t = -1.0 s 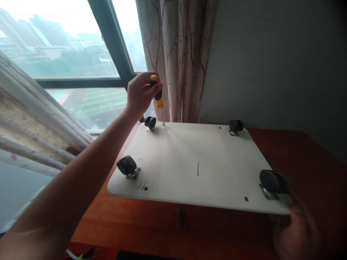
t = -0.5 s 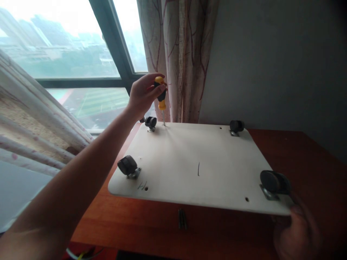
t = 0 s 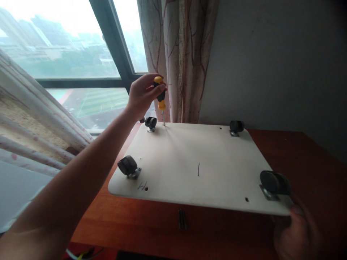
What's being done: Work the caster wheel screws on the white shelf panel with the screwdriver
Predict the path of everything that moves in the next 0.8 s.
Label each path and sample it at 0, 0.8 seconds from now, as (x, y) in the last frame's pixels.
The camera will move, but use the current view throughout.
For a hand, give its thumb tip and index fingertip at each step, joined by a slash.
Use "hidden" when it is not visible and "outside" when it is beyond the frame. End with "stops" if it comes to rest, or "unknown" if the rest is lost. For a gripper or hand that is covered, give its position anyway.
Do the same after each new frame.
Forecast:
yellow and black screwdriver: (161, 98) (168, 102)
left hand: (165, 89)/(162, 80) (175, 97)/(173, 86)

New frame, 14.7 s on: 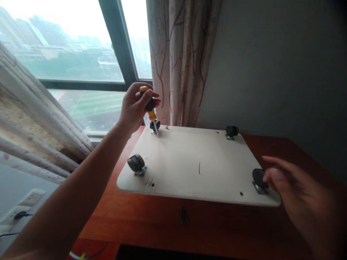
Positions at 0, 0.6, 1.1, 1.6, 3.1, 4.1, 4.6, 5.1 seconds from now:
yellow and black screwdriver: (151, 110) (147, 118) (149, 119) (150, 128) (167, 171) (198, 196) (250, 235) (237, 228)
dark metal screw: (167, 127) (164, 127) (167, 128) (202, 224) (189, 219) stops
left hand: (154, 91)/(150, 91) (150, 98)/(148, 97) (153, 105)/(149, 102) (150, 123)/(144, 114) (160, 182)/(155, 167) (188, 230)/(187, 224) outside (167, 225)/(174, 220)
right hand: (269, 173)/(263, 160) (162, 130)/(165, 124) (165, 127)/(167, 123) (209, 225)/(206, 229) (194, 226)/(191, 226) (211, 234)/(202, 216) (248, 245)/(238, 226) (240, 232)/(229, 222)

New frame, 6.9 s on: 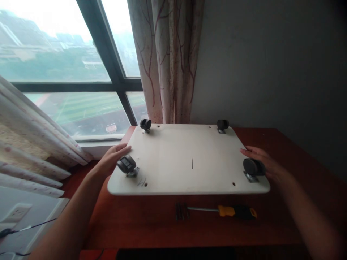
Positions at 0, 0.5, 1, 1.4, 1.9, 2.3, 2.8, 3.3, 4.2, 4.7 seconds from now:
white scalloped rail: hidden hidden hidden (192, 180) (191, 171) (191, 169) (191, 169) (191, 168) (190, 156) (190, 153)
left hand: (134, 147)/(136, 149) (126, 144)/(128, 138) unknown
right hand: (240, 150)/(237, 152) (250, 147)/(247, 144) unknown

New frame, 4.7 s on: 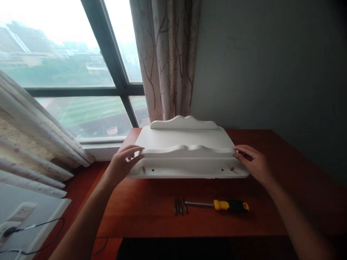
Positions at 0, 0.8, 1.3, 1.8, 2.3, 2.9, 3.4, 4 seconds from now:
white scalloped rail: (184, 123) (184, 123) (184, 123) (184, 123) (183, 123) (185, 116) (186, 134) (186, 135)
left hand: (143, 156)/(144, 151) (142, 156)/(143, 152) (140, 154)/(142, 150) (151, 126)/(149, 123) (154, 126)/(153, 124) (151, 118)/(151, 116) (151, 135)/(152, 132) (133, 157)/(132, 152)
right hand: (234, 154)/(231, 151) (231, 157)/(229, 155) (231, 155)/(230, 153) (216, 127)/(216, 124) (214, 125)/(214, 123) (219, 119)/(218, 116) (223, 136)/(221, 135) (245, 157)/(241, 154)

